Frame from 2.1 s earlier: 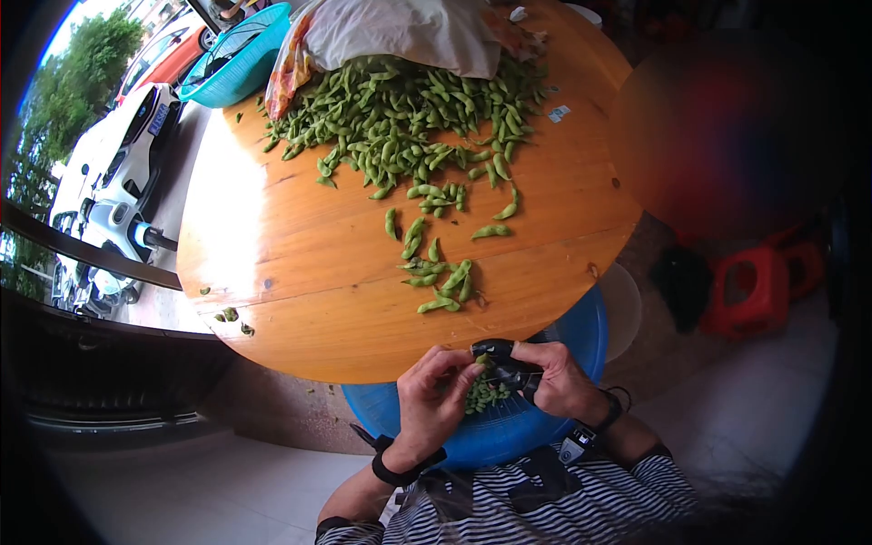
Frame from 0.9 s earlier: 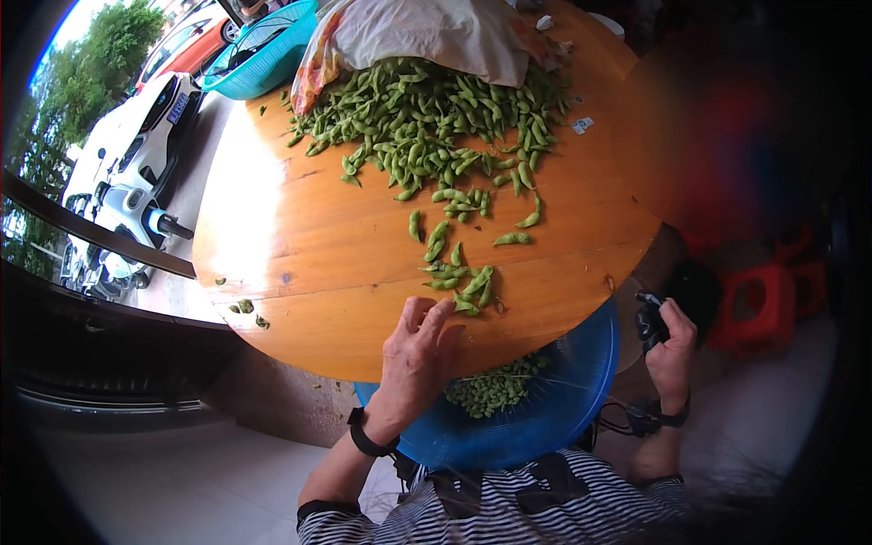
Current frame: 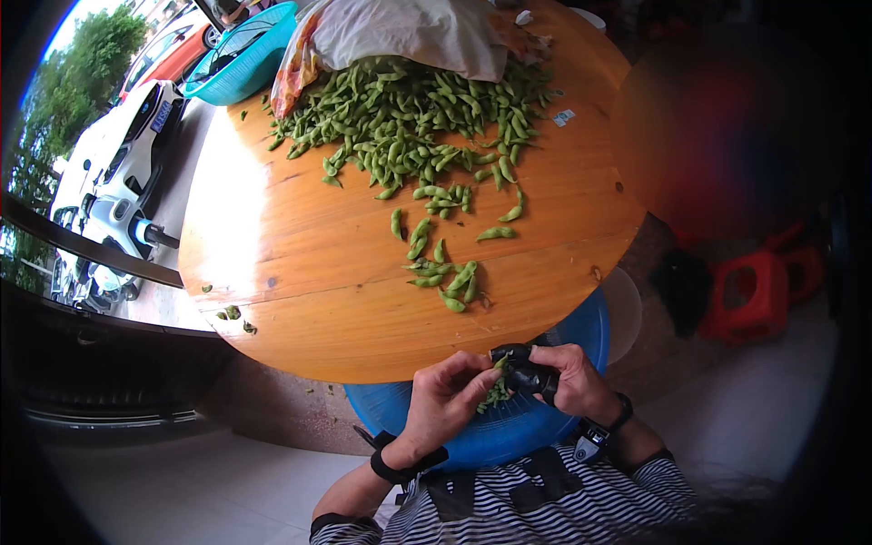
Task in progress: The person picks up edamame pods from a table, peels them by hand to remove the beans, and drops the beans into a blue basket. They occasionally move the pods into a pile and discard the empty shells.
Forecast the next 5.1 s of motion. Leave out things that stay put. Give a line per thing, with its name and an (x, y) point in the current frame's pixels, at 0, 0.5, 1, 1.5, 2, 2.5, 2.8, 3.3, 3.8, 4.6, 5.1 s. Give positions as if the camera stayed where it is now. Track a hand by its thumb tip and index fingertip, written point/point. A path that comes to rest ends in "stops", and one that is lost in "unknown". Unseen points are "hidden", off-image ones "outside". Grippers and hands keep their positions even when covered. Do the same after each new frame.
green edamame pod: hidden hidden hidden hidden hidden hidden hidden hidden (465, 335) (481, 366) (486, 396)
left hand: (494, 374)/(492, 372) (511, 382)/(506, 377) (495, 369)/(504, 382) (509, 375)/(515, 372) (522, 357)/(520, 346) (550, 343)/(545, 333) (534, 411)/(550, 397) (413, 381)/(432, 361) (457, 345)/(457, 328) (481, 377)/(464, 369) (479, 407)/(476, 372)
right hand: (531, 375)/(503, 361) (538, 386)/(508, 367) (544, 388)/(518, 369) (557, 392)/(548, 378) (655, 331)/(650, 311) (657, 333)/(652, 307) (656, 319)/(652, 305) (605, 317)/(585, 288) (523, 364)/(496, 343) (514, 375)/(481, 360) (534, 397)/(507, 382)

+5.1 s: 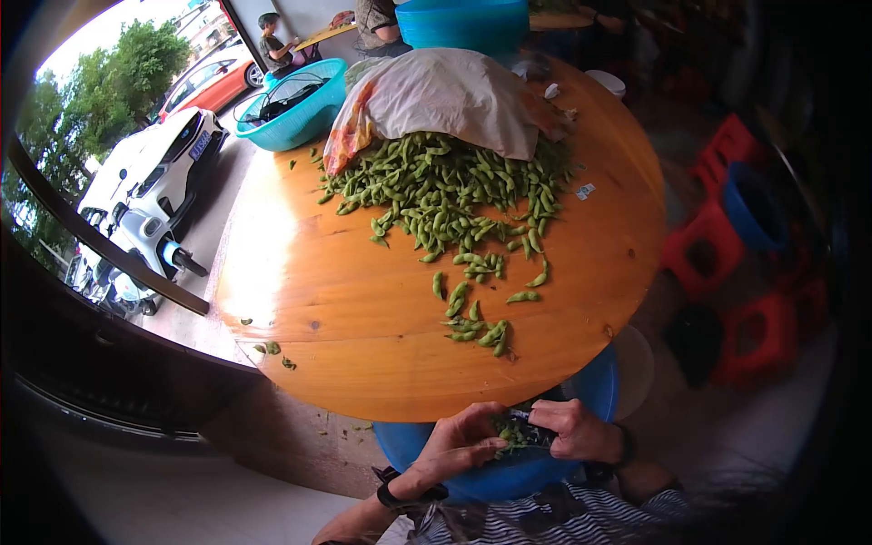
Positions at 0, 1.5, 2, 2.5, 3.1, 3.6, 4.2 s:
green edamame pod: (492, 334) (495, 330) (516, 388) (515, 398) (521, 412) hidden hidden
left hand: (502, 443)/(501, 414) (494, 353)/(495, 344) (518, 401)/(509, 399) (511, 403)/(505, 400) (515, 412)/(510, 400) (487, 451)/(507, 443) (506, 362)/(510, 351)
right hand: (550, 437)/(527, 423) (678, 365)/(678, 340) (556, 413)/(527, 400) (547, 417)/(518, 398) (554, 425)/(527, 407) (590, 405)/(578, 385) (638, 361)/(645, 341)

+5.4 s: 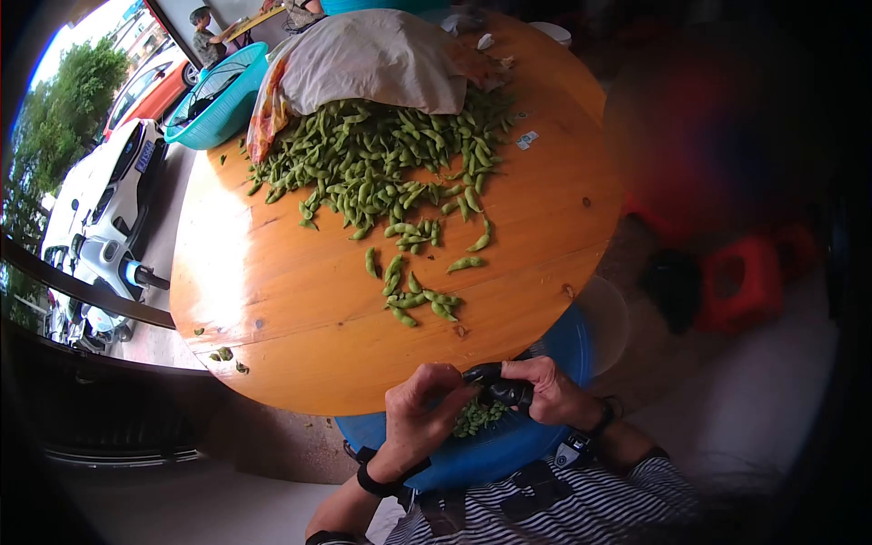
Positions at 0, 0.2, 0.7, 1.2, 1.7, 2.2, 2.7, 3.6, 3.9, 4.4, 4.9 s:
green edamame pod: hidden hidden hidden (442, 309) (442, 309) (442, 309) (454, 334) (476, 379) (483, 388) (476, 384) (604, 308)
left hand: (470, 393)/(459, 387) (474, 397)/(460, 391) (476, 418)/(476, 403) (457, 430)/(466, 419) (469, 423)/(467, 418) (498, 414)/(494, 400) (427, 314)/(439, 304) (470, 385)/(462, 383) (478, 400)/(466, 387) (468, 395)/(471, 369) (478, 419)/(490, 393)
right hand: (523, 397)/(476, 383) (514, 395)/(476, 379) (533, 423)/(497, 414) (549, 391)/(531, 370) (542, 409)/(518, 394) (520, 400)/(507, 382) (633, 341)/(625, 311) (507, 393)/(476, 370) (543, 379)/(487, 392) (517, 409)/(482, 389) (628, 333)/(615, 311)

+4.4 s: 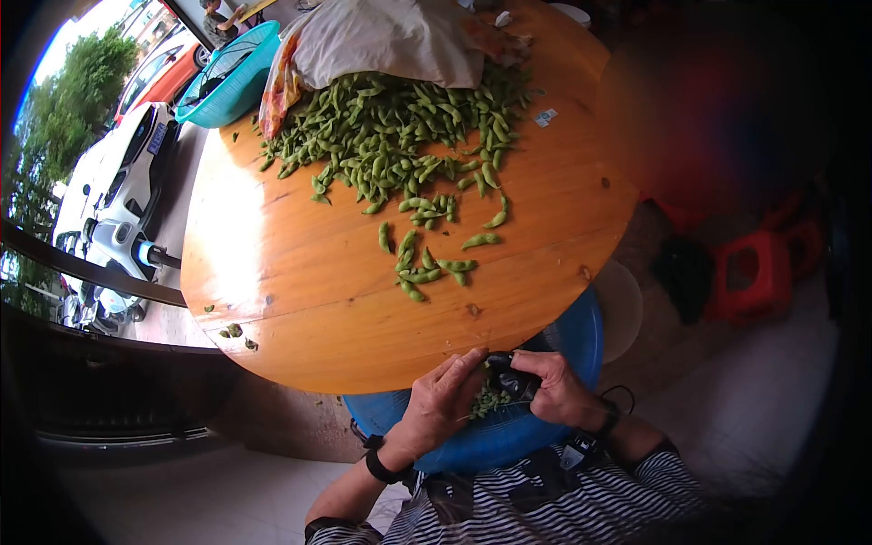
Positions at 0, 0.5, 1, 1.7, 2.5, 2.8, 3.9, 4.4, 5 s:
green edamame pod: (488, 365) (621, 293) hidden hidden hidden hidden hidden hidden hidden
green edamame pod: (459, 266) (459, 266) (472, 269) (479, 355) (482, 359) (481, 360) (483, 360) (527, 333) hidden
left hand: (479, 377)/(484, 350) (488, 403)/(501, 376) (451, 280)/(461, 274) (470, 368)/(468, 360) (478, 365)/(488, 366) (479, 364)/(490, 360) (476, 362)/(497, 357) (497, 409)/(513, 400) (441, 272)/(463, 258)
right hand: (528, 393)/(494, 371) (644, 321)/(632, 297) (610, 332)/(588, 307) (527, 376)/(484, 346) (524, 380)/(492, 354) (525, 388)/(501, 358) (523, 386)/(507, 360) (557, 353)/(542, 328) (634, 316)/(619, 290)

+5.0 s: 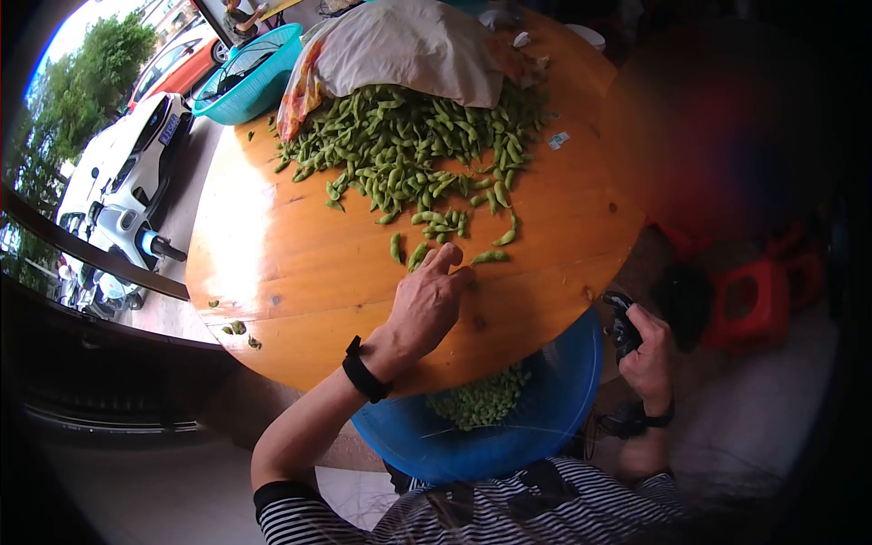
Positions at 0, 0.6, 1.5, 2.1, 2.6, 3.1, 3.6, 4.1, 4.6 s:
green edamame pod: (465, 275) (492, 363) (489, 369) (486, 367) (490, 371) hidden hidden hidden hidden
bunch of green edamame pods: hidden hidden hidden hidden hidden (460, 186) (460, 186) (449, 215) (448, 256)
left hand: (450, 285)/(473, 273) (487, 367)/(488, 367) (488, 377)/(485, 370) (485, 372)/(505, 357) (489, 371)/(510, 352) (488, 442)/(498, 427) (369, 193)/(355, 166) (415, 215)/(433, 173) (359, 313)/(370, 292)
right hand: (632, 336)/(619, 311) (524, 382)/(499, 359) (531, 392)/(502, 362) (527, 400)/(507, 368) (534, 396)/(511, 370) (663, 345)/(649, 320) (561, 154)/(551, 144) (495, 212)/(480, 195) (578, 113)/(572, 111)

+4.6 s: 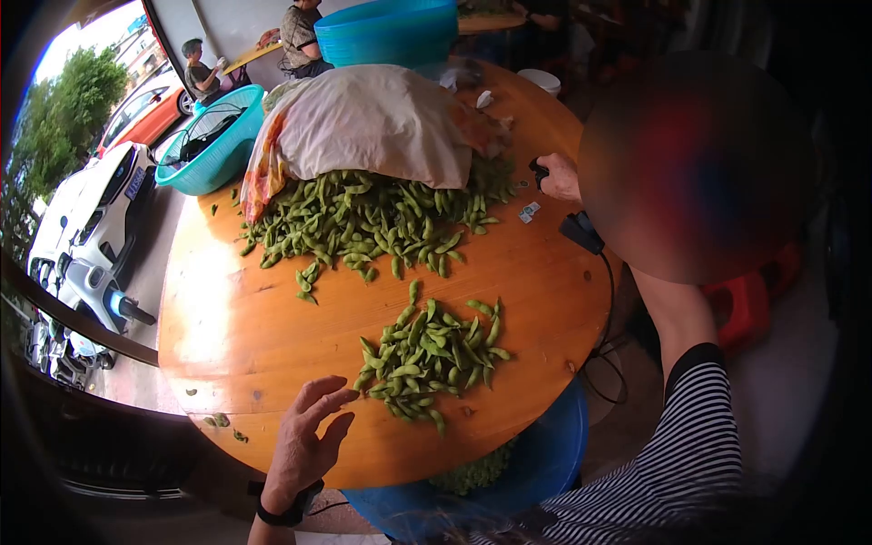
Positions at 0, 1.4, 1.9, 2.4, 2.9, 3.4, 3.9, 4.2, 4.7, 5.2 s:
green edamame pod: hidden hidden hidden (465, 438) (480, 446) (481, 449) (487, 460) (487, 459) (486, 467) (479, 452)
left hand: (348, 417)/(357, 397) (347, 433)/(353, 428) (445, 448)/(439, 425) (463, 455)/(465, 447) (471, 461)/(467, 452) (474, 462)/(469, 451) (491, 475)/(482, 469) (484, 466)/(477, 458) (477, 460)/(485, 469) (471, 468)/(473, 470)
right hand: (547, 181)/(541, 178) (470, 294)/(443, 278) (486, 433)/(488, 429) (515, 456)/(495, 437) (516, 463)/(483, 446) (525, 457)/(483, 441) (514, 469)/(482, 454) (515, 472)/(490, 458) (529, 472)/(499, 460) (514, 481)/(498, 478)

